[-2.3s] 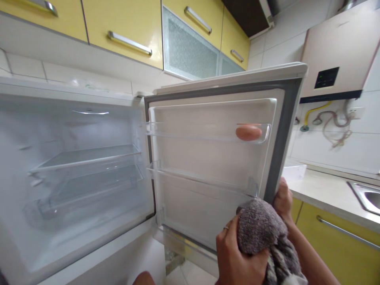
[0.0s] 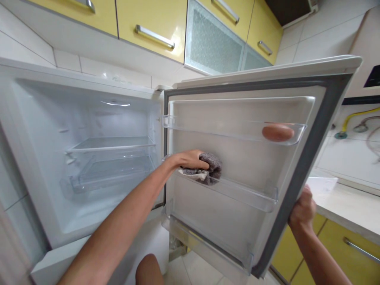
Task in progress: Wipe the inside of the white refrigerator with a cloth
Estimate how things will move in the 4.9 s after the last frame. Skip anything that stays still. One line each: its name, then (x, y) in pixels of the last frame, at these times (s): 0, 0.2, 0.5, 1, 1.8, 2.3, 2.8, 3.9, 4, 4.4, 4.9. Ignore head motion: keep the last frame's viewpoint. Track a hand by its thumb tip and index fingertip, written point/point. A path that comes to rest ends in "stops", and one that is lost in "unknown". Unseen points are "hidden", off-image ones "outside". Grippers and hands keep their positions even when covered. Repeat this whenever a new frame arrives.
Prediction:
gray-brown cleaning cloth: (205, 169) (228, 176) (259, 186) (208, 166) (148, 157) hidden hidden (231, 163) (229, 161) (177, 149) (176, 142)
left hand: (205, 168)/(207, 169) (226, 176)/(230, 176) (257, 188)/(264, 184) (209, 167)/(209, 163) (145, 157)/(136, 148) unknown

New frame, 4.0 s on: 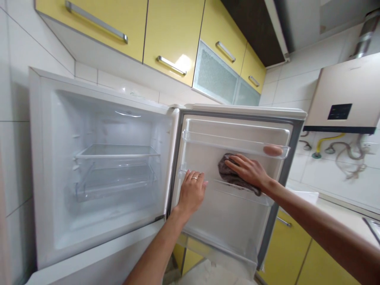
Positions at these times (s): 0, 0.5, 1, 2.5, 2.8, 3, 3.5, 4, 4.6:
gray-brown cleaning cloth: (236, 173) (189, 161) (189, 154) (266, 106) (237, 139) (213, 136) (201, 133) (252, 138) (230, 135)
left hand: (206, 183)/(205, 176) (205, 191)/(203, 174) (195, 196)/(202, 174) (197, 196)/(202, 174) (199, 197)/(201, 175) (200, 198)/(203, 175) (195, 196)/(202, 175) (197, 194)/(202, 175) (200, 195)/(205, 174)
right hand: (236, 167)/(225, 163) (190, 155)/(184, 152) (195, 147)/(197, 147) (276, 103)/(276, 83) (230, 135)/(226, 131) (207, 133)/(203, 131) (196, 122)/(197, 124) (253, 127)/(245, 127) (232, 126)/(227, 120)

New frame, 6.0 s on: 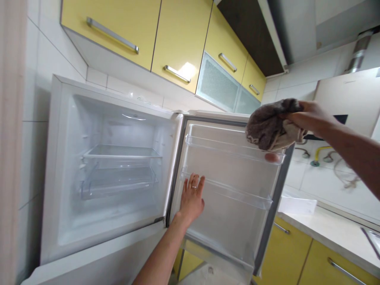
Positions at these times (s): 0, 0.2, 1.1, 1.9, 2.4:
gray-brown cleaning cloth: (273, 125) (294, 107) (205, 139) (160, 159) (124, 222)
left hand: (199, 199)/(203, 178) (198, 198)/(203, 178) (199, 200)/(203, 178) (193, 214)/(196, 203) (113, 228)/(131, 222)
right hand: (278, 114)/(282, 112) (300, 95)/(304, 92) (196, 128)/(199, 133) (166, 144)/(168, 142) (132, 227)/(130, 214)

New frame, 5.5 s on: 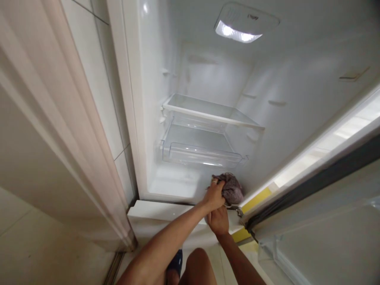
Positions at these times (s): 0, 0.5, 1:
gray-brown cleaning cloth: (230, 188) (172, 175) (168, 179)
left hand: (221, 196)/(226, 185) (171, 180)/(175, 177) (173, 191)/(171, 182)
right hand: (209, 209)/(207, 207) (211, 209)/(209, 196) (210, 209)/(208, 196)

